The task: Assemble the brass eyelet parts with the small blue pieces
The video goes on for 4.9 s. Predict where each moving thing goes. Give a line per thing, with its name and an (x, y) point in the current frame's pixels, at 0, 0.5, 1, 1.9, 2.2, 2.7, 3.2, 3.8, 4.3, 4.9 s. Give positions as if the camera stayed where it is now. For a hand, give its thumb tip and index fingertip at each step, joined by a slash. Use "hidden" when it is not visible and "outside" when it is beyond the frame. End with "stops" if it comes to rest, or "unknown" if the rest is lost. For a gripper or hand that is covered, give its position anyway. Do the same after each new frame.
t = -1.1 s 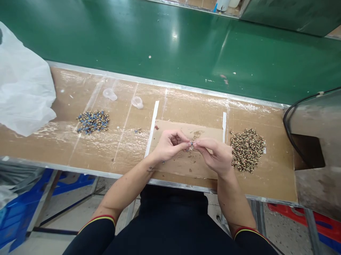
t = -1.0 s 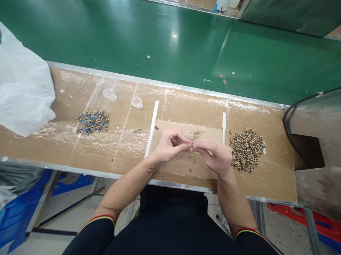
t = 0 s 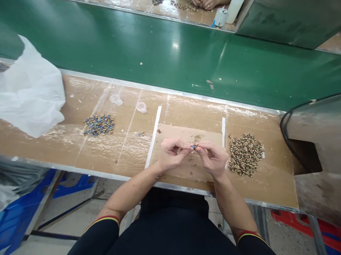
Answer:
thin wooden stick: hidden hidden hidden (192, 152) (194, 150) (205, 143) (206, 145) (206, 146) (201, 150) hidden
small blue piece: hidden hidden hidden (168, 149) (175, 144) (186, 136) (195, 145) (195, 145) (190, 143) (184, 136)
left hand: (194, 150)/(190, 153) (116, 135)/(108, 125) (156, 158)/(164, 151) (165, 149)/(167, 151) (170, 144)/(172, 149) (188, 138)/(184, 137) (197, 147)/(192, 147) (198, 147)/(192, 148) (193, 144)/(186, 144) (187, 137)/(179, 133)
right hand: (195, 147)/(192, 147) (211, 148)/(205, 147) (197, 149)/(195, 146) (190, 147)/(189, 149) (191, 146)/(192, 149) (212, 142)/(213, 145) (212, 145)/(212, 147) (209, 144)/(209, 148) (203, 149)/(202, 150) (239, 134)/(236, 134)

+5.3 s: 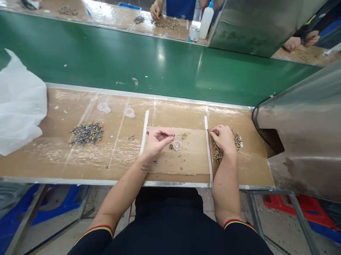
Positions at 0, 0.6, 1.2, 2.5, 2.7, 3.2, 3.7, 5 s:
small blue piece: (174, 135) (173, 135) (179, 142) (182, 142) (182, 144) (181, 145) (181, 143) hidden
brass eyelet: (208, 131) (207, 130) (196, 133) (184, 142) (184, 143) (182, 144) (184, 142) hidden
left hand: (174, 137)/(169, 136) (174, 137)/(170, 136) (181, 143)/(178, 143) (183, 144)/(182, 143) (183, 144)/(182, 144) (183, 145)/(181, 147) (181, 145)/(181, 144) (125, 146)/(129, 145)
right hand: (210, 131)/(209, 132) (208, 132)/(205, 131) (195, 136)/(198, 133) (187, 144)/(182, 146) (186, 144)/(181, 148) (186, 145)/(179, 151) (183, 145)/(182, 140) (191, 140)/(190, 132)

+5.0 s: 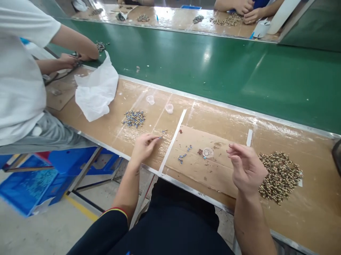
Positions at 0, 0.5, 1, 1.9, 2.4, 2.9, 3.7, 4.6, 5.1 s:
thin wooden stick: hidden hidden hidden hidden (214, 158) (213, 156) (211, 154) (224, 150) (223, 150)
small blue piece: hidden hidden hidden hidden hidden (215, 140) (206, 138) (212, 146) (212, 145)
left hand: (160, 137)/(162, 138) (160, 134)/(163, 129) (164, 133)/(167, 132) (183, 145)/(189, 145) (183, 146)/(189, 144) (216, 141)/(214, 141) (207, 137)/(205, 134) (214, 146)/(210, 144) (215, 147)/(210, 144)
right hand: (229, 155)/(231, 145) (236, 150)/(233, 149) (221, 154)/(216, 153) (219, 153)/(214, 152) (214, 155)/(211, 155) (211, 156)/(208, 156) (209, 152)/(207, 154) (230, 152)/(229, 154) (228, 152)/(227, 154)

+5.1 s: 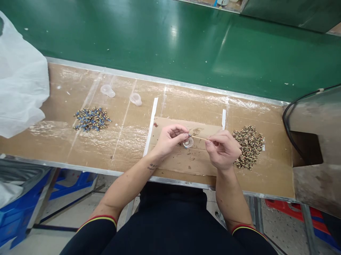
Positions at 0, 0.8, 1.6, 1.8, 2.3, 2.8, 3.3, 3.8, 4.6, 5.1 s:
thin wooden stick: (201, 138) (199, 146) hidden hidden hidden hidden hidden hidden hidden hidden
small blue piece: (190, 135) (185, 132) (186, 131) (186, 131) (191, 138) (193, 140) (193, 142) stops
brass eyelet: hidden hidden hidden (233, 129) (210, 136) (197, 139) (197, 142) stops
left hand: (192, 136)/(187, 133) (186, 133)/(182, 131) (187, 133)/(183, 131) (188, 133)/(185, 130) (194, 139)/(189, 138) (195, 141)/(190, 138) (194, 143)/(191, 145) (192, 144)/(192, 148) (197, 146)/(197, 141) (196, 146)/(196, 146)
right hand: (206, 138)/(205, 142) (200, 145)/(196, 141) (235, 131)/(234, 129) (233, 130)/(231, 129) (207, 136)/(207, 137) (196, 140)/(196, 141) (196, 142)/(196, 144) (195, 143)/(195, 145) (199, 140)/(194, 138) (196, 144)/(193, 144)

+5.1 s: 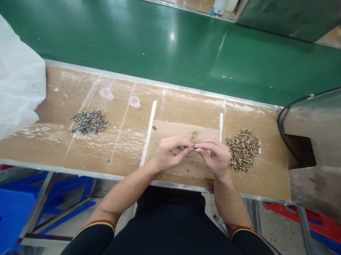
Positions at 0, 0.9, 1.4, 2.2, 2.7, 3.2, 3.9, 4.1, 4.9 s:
thin wooden stick: hidden hidden hidden hidden (191, 149) (187, 146) (202, 142) (202, 143) (200, 144)
small blue piece: hidden hidden hidden hidden (183, 134) (180, 129) (187, 139) (188, 141) (188, 143)
left hand: (194, 149)/(194, 149) (189, 149)/(191, 149) (99, 129)/(101, 132) (159, 152)/(158, 156) (182, 134)/(183, 136) (182, 131)/(181, 128) (184, 140)/(189, 139) (185, 141)/(190, 141) (186, 143)/(191, 144)
right hand: (194, 148)/(191, 147) (195, 148)/(192, 146) (208, 146)/(204, 146) (193, 148)/(189, 145) (190, 148)/(188, 148) (187, 146)/(185, 150) (212, 144)/(210, 146) (207, 143)/(206, 147) (202, 144)/(200, 147)

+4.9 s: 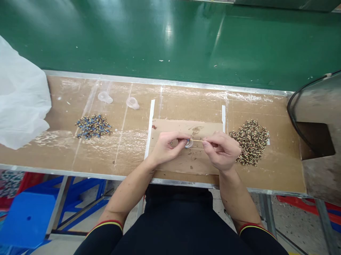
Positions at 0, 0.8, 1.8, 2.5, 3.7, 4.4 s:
small blue piece: (189, 140) (184, 138) (176, 129) (178, 134) (191, 143) (190, 142)
brass eyelet: hidden hidden (232, 132) (228, 132) (202, 142) (197, 141)
left hand: (186, 140)/(191, 140) (182, 137)/(186, 136) (178, 130)/(176, 126) (178, 135)/(176, 133) (191, 144)/(190, 143) (191, 144)/(189, 143)
right hand: (202, 140)/(200, 143) (196, 142)/(193, 145) (233, 132)/(230, 131) (227, 133)/(226, 133) (201, 144)/(203, 146) (198, 144)/(200, 144)

